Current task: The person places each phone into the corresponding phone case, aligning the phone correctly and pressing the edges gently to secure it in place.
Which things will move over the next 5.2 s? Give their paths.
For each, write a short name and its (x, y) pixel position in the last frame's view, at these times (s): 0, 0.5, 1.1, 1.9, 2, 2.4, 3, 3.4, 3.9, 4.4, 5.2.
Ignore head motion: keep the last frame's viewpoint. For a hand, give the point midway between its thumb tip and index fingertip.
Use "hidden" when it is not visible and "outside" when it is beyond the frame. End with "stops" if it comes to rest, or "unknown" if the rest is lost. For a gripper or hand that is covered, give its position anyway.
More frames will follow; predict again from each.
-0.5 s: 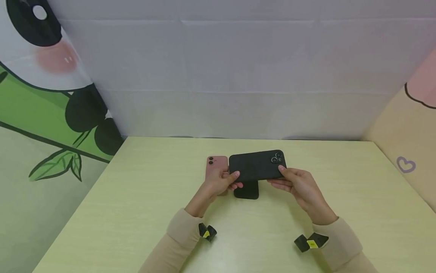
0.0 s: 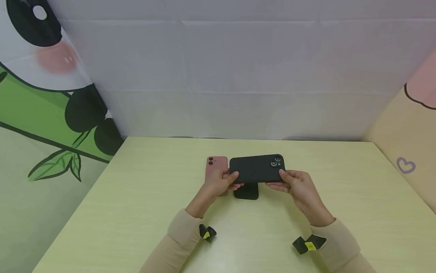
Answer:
black phone in black case: (258, 168) (256, 167) (254, 171) (253, 172) (253, 172) (252, 170) (247, 171) (247, 172) (251, 169) (256, 164) (261, 156)
left hand: (233, 174) (230, 172) (227, 166) (227, 167) (228, 167) (235, 173) (228, 170) (228, 169) (239, 169) (247, 173) (250, 164)
right hand: (269, 171) (268, 171) (266, 172) (267, 172) (267, 172) (266, 173) (256, 185) (252, 191) (256, 186) (261, 180) (267, 173)

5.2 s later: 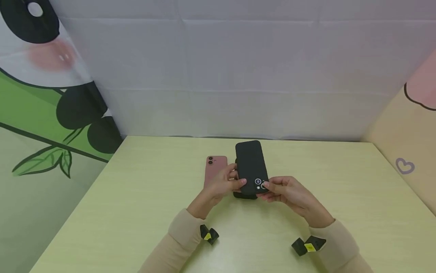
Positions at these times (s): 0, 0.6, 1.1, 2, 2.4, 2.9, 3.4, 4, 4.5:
black phone in black case: (252, 167) (259, 181) (264, 173) (242, 178) (243, 180) (243, 184) (243, 187) (255, 186) (267, 187)
left hand: (240, 174) (243, 183) (241, 180) (214, 173) (216, 185) (213, 184) (213, 175) (232, 163) (250, 166)
right hand: (256, 187) (264, 177) (270, 173) (255, 172) (256, 178) (258, 175) (254, 188) (261, 199) (271, 203)

